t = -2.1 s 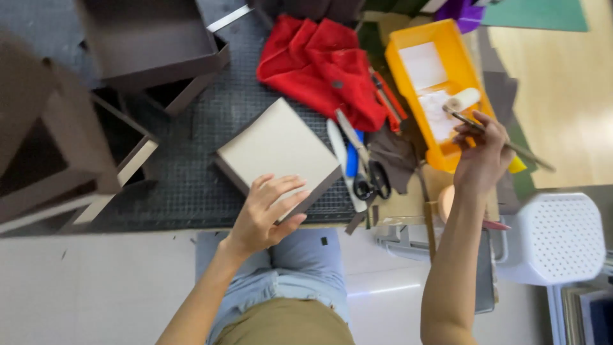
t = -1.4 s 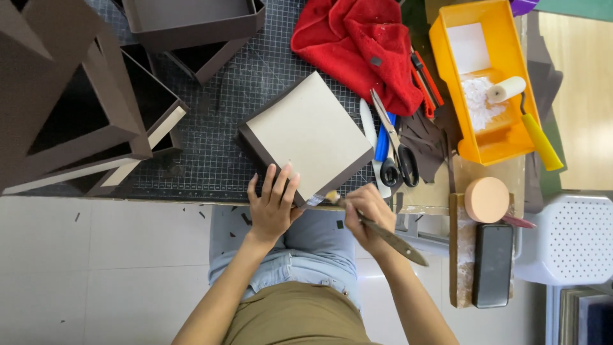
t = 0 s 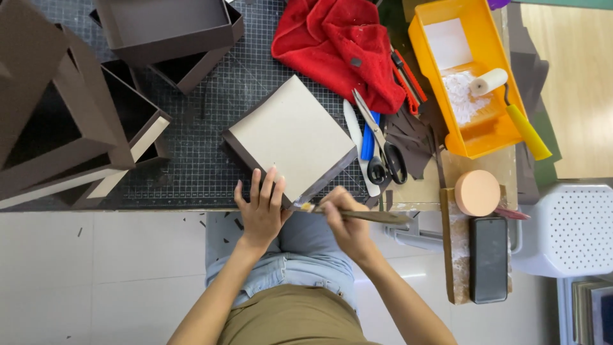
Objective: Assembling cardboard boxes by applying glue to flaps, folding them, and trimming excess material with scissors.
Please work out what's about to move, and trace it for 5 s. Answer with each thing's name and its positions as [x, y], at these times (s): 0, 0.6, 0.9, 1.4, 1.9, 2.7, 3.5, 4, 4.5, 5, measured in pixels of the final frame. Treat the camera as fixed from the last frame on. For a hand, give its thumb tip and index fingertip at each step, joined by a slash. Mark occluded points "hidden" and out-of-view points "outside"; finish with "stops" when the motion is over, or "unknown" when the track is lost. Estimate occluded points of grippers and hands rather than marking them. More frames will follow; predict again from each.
cream cardboard box with brown edges: [290, 142] [291, 141] [291, 141] [292, 142] [292, 143] [293, 141] [289, 149] [263, 160] [269, 156] [269, 157]
wooden glue brush: [354, 214] [326, 245] [340, 226] [350, 222] [393, 170] [415, 162] [479, 131] stops
blue plastic squeegee: [370, 135] [370, 135] [370, 135] [370, 135] [370, 135] [370, 135] [370, 135] [383, 131] [370, 132] [328, 126]
black-handled scissors: [381, 142] [381, 142] [381, 142] [381, 142] [381, 142] [381, 142] [381, 142] [406, 126] stops
left hand: [298, 206]/[283, 180] [299, 210]/[284, 180] [300, 206]/[284, 179] [297, 210]/[279, 178] [298, 210]/[280, 178] [298, 211]/[280, 178] [329, 131]/[329, 109] [281, 124]/[264, 110] [302, 119]/[301, 110] [306, 119]/[303, 116]
right hand: [324, 202]/[323, 213] [299, 224]/[299, 224] [324, 202]/[320, 206] [318, 209]/[315, 216] [365, 161]/[359, 170] [387, 146]/[382, 151] [397, 153]/[391, 137] [369, 136]/[391, 127] [365, 137]/[385, 117] [326, 120]/[341, 102]

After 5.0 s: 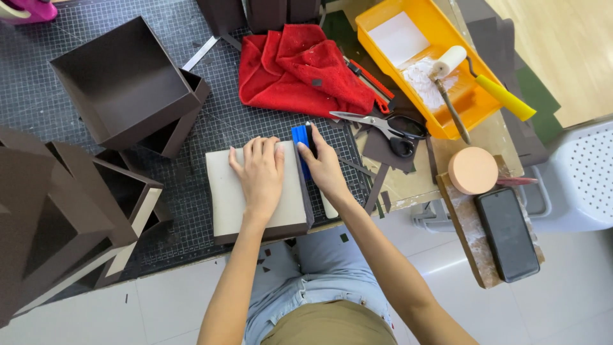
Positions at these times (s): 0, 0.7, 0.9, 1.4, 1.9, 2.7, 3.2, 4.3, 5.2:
blue plastic squeegee: [305, 147] [300, 178] [299, 207] [305, 218] [292, 142] [320, 132] [295, 139] [292, 156] [295, 195]
left hand: [281, 147]/[280, 145] [282, 145]/[284, 141] [282, 144]/[283, 141] [283, 145]/[284, 141] [283, 149]/[283, 141] [286, 142]/[275, 135] [293, 165]/[263, 127] [273, 169]/[252, 128] [273, 149]/[259, 130]
right hand: [300, 143]/[311, 122] [303, 186]/[299, 159] [304, 212]/[295, 187] [308, 225]/[301, 198] [296, 144]/[293, 127] [314, 135]/[314, 108] [297, 144]/[292, 123] [287, 159]/[285, 136] [286, 202]/[286, 177]

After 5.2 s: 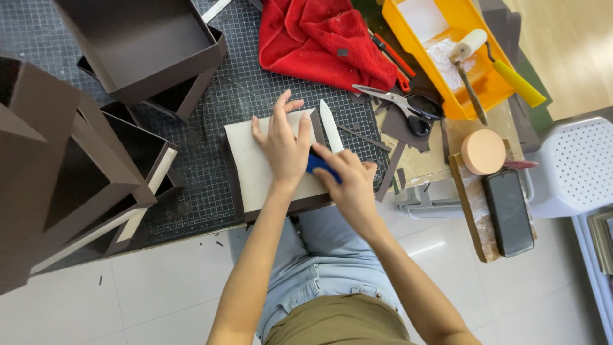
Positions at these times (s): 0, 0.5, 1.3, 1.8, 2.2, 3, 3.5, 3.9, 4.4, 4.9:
blue plastic squeegee: [324, 165] [333, 184] [319, 125] [359, 148] [351, 166] [334, 102] [327, 78] [338, 75] [335, 104] [332, 92]
left hand: [304, 115]/[290, 94] [317, 130]/[291, 94] [294, 127]/[287, 93] [309, 123]/[293, 96] [310, 123]/[294, 97] [312, 123]/[312, 109] [311, 122]/[313, 108] [310, 123]/[301, 99] [309, 124]/[281, 88] [303, 129]/[282, 87]
right hand: [315, 172]/[316, 146] [329, 191]/[330, 164] [324, 132]/[317, 119] [351, 153]/[358, 145] [344, 174]/[356, 157] [327, 110]/[343, 96] [319, 84]/[336, 70] [337, 77]/[338, 67] [344, 111]/[315, 97] [347, 116]/[330, 81]

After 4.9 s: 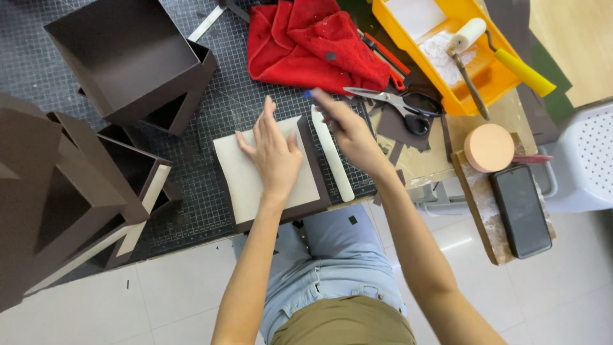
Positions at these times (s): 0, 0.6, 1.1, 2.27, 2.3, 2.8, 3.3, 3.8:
blue plastic squeegee: [316, 100] [331, 178] [368, 179] [347, 189] [347, 186] [330, 179] [325, 185] [308, 94]
left hand: [294, 137]/[268, 98] [292, 135]/[281, 106] [290, 133]/[278, 105] [290, 137]/[278, 107] [290, 138]/[278, 107] [291, 134]/[279, 107] [289, 135]/[277, 107] [276, 137]/[255, 101]
right hand: [334, 123]/[311, 90] [338, 216]/[339, 174] [360, 190]/[363, 160] [340, 198]/[331, 180] [345, 195]/[337, 173] [330, 189]/[318, 167] [326, 192]/[314, 172] [313, 99]/[307, 66]

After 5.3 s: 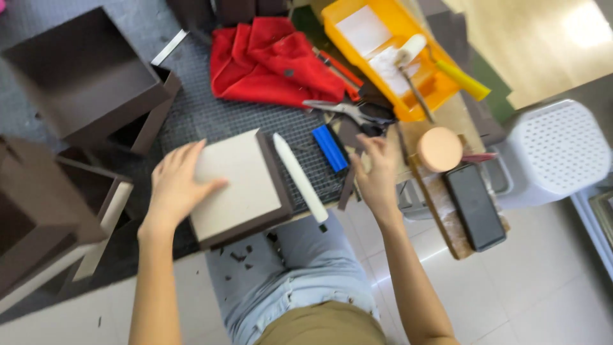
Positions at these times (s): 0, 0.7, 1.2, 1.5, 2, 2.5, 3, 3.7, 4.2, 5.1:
cream cardboard box with brown edges: [238, 189] [225, 189] [237, 189] [236, 183] [231, 164] stops
wooden glue brush: [416, 93] [427, 47] [420, 38] [404, 41] [411, 94] [310, 232] [322, 195] [351, 154] [305, 228] [316, 220]
left hand: [227, 181]/[204, 143] [251, 225]/[227, 178] [281, 226]/[271, 176] [276, 199]/[295, 164] [302, 184]/[316, 167] [265, 227]/[243, 203] [265, 227]/[243, 203] [266, 223]/[245, 201] [266, 221]/[245, 201] [268, 216]/[237, 207]
right hand: [352, 154]/[358, 134] [408, 40]/[413, 50] [403, 31]/[408, 43] [390, 43]/[397, 55] [377, 77]/[377, 81] [275, 222]/[271, 221] [286, 184]/[286, 188] [312, 144]/[314, 150] [271, 224]/[275, 228] [278, 212]/[280, 220]

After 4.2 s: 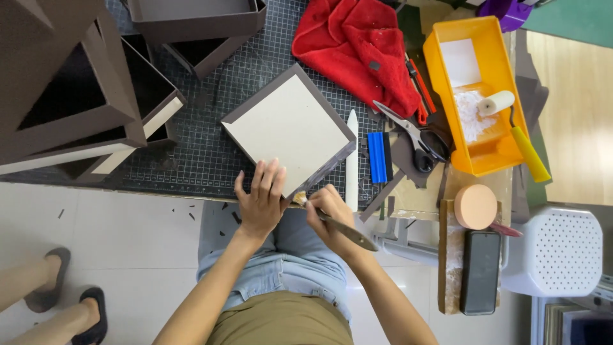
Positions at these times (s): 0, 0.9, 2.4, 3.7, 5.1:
cream cardboard box with brown edges: [289, 131] [290, 131] [290, 133] [289, 133] [277, 147]
wooden glue brush: [335, 223] [349, 220] [396, 157] [419, 169] [486, 154]
blue plastic squeegee: [379, 157] [379, 157] [379, 157] [379, 157] [386, 146]
left hand: [295, 199]/[285, 170] [297, 194]/[275, 172] [297, 199]/[278, 176] [299, 198]/[277, 177] [308, 109]/[286, 96]
right hand: [305, 204]/[307, 210] [316, 196]/[315, 205] [361, 145]/[361, 151] [382, 151]/[375, 159] [376, 154]/[400, 138]

